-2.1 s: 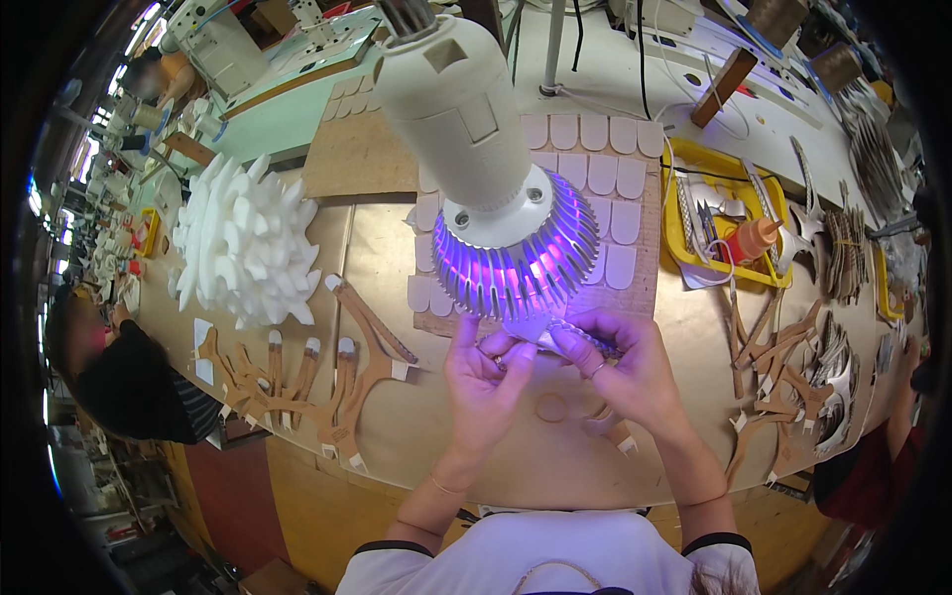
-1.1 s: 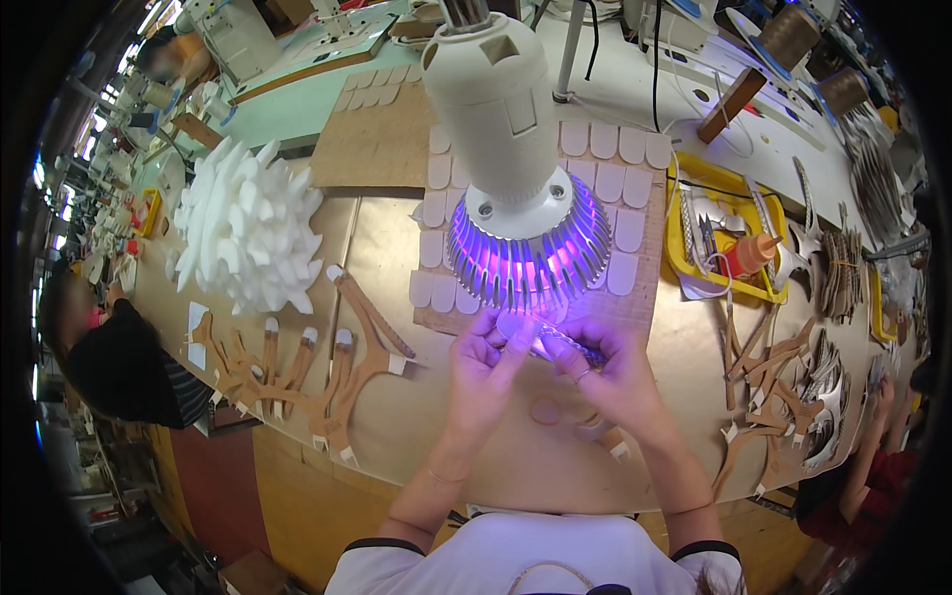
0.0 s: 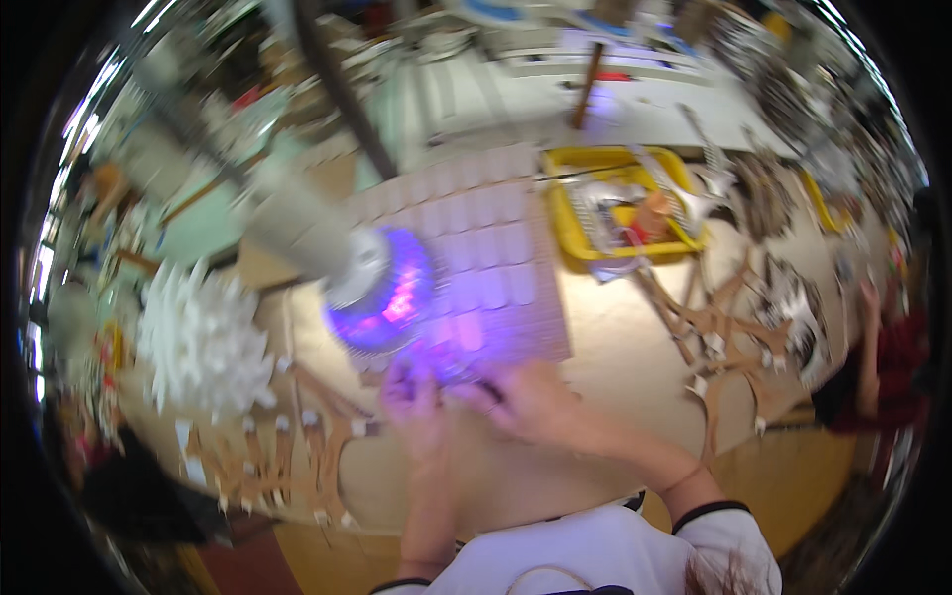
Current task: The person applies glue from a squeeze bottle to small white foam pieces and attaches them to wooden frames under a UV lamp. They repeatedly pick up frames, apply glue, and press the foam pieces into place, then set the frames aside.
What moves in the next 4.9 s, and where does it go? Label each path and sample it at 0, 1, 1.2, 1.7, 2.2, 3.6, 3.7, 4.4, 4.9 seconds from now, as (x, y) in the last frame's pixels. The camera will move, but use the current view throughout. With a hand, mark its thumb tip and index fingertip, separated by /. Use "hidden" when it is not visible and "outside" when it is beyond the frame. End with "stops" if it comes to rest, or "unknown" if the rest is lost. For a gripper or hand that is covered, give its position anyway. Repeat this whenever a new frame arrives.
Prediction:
silver sandal upper with braided strap: (479, 387) (823, 313) (826, 256) (791, 292) (724, 354) (667, 375) (686, 369) (710, 336) (748, 285)
tan-backed sandal upper: (729, 290) (729, 290) (729, 290) (729, 290) (729, 290) (729, 290) (739, 280) (701, 353) (679, 350)
tan-backed sandal upper: (762, 333) (762, 333) (762, 333) (762, 333) (762, 333) (762, 333) (761, 349) (689, 381) (677, 382)
tan-backed sandal upper: (762, 390) (762, 390) (762, 390) (762, 390) (762, 390) (762, 390) (776, 404) (731, 418) (720, 419)
silver sandal upper with tan backing: (714, 390) (714, 390) (714, 390) (714, 390) (714, 390) (714, 390) (712, 459) (706, 481) (703, 472)
left hand: (423, 360)/(418, 340) (543, 416)/(540, 395) (553, 435)/(550, 416) (575, 440)/(566, 416) (609, 392)/(595, 358) (652, 426)/(655, 383) (671, 419)/(677, 374) (698, 368)/(710, 324) (746, 289)/(739, 277)
right hand: (462, 391)/(470, 379) (870, 268)/(855, 253) (867, 225)/(856, 212) (834, 236)/(818, 226) (766, 303)/(750, 304) (692, 332)/(704, 308) (686, 350)/(699, 323) (592, 466)/(601, 430) (578, 465)/(583, 430)

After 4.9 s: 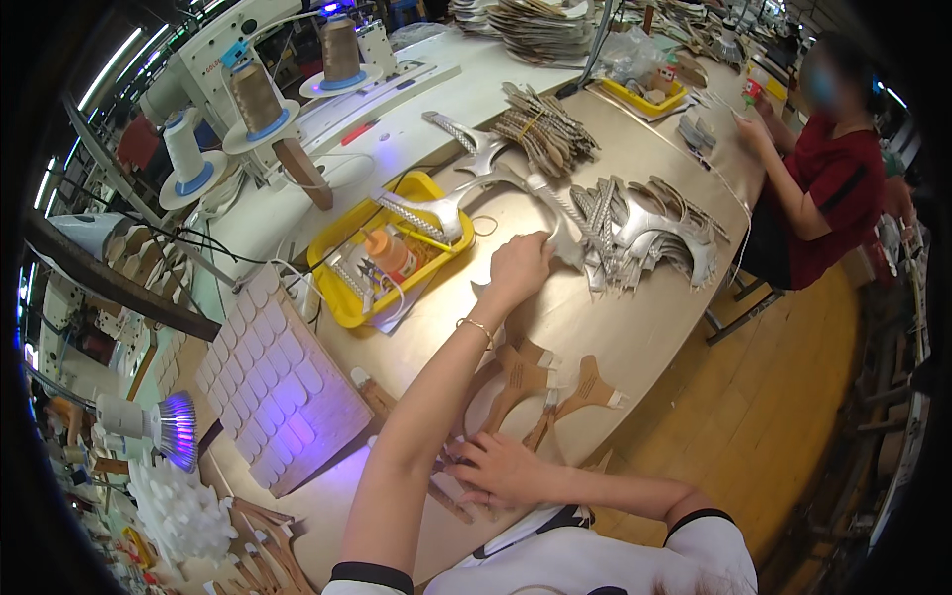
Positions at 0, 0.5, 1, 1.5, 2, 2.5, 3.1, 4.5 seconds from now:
silver sandal upper with braided strap: (562, 238) (552, 255) (539, 257) stops
silver sandal upper with tan backing: (602, 453) (588, 447) (574, 441) hidden hidden hidden hidden hidden
left hand: (557, 245)/(549, 237) (542, 260)/(528, 237) (443, 448)/(436, 414) (578, 497)/(583, 456) (564, 478)/(563, 443) (567, 472)/(567, 438) (558, 467)/(558, 434) (522, 511)/(508, 475)
right hand: (464, 499)/(450, 467) (464, 496)/(453, 467) (603, 393)/(612, 373) (659, 300)/(680, 284) (629, 250)/(631, 218) (644, 255)/(661, 225) (650, 319)/(692, 315) (523, 413)/(525, 416)

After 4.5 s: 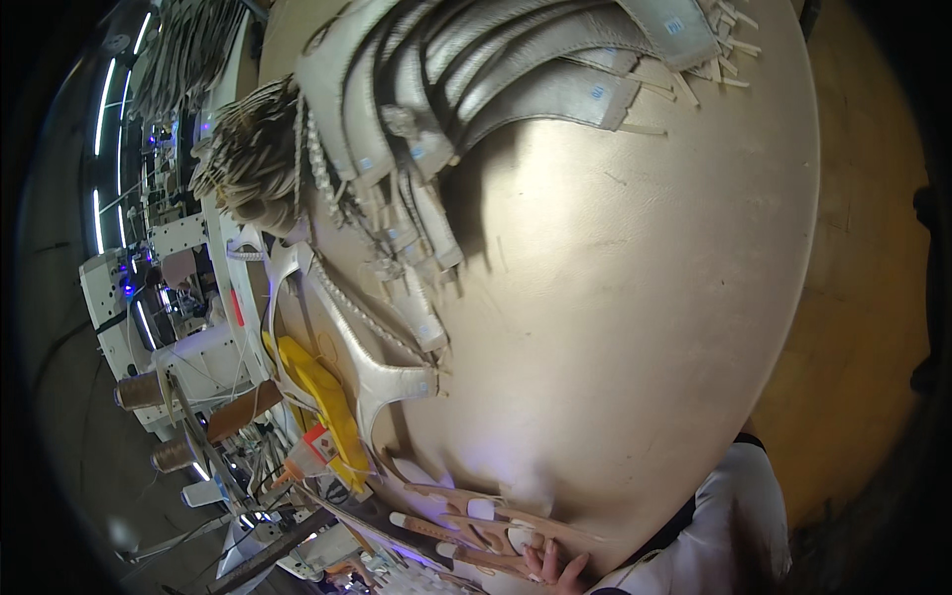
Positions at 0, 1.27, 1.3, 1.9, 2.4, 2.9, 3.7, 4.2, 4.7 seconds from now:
silver sandal upper with tan backing: hidden outside outside outside outside (530, 486) outside stops
tan-backed sandal upper with braided strap: (469, 590) (469, 590) (469, 590) (469, 590) (469, 590) (469, 590) (471, 588) outside outside
left hand: (618, 550)/(573, 543) outside outside outside outside/(483, 592) (523, 535)/(569, 506) (485, 575)/(470, 577) outside outside
right hand: (648, 304)/(654, 302) outside outside outside (606, 571)/(598, 504) (628, 352)/(603, 239) (379, 552)/(341, 525) (423, 586)/(403, 569) outside

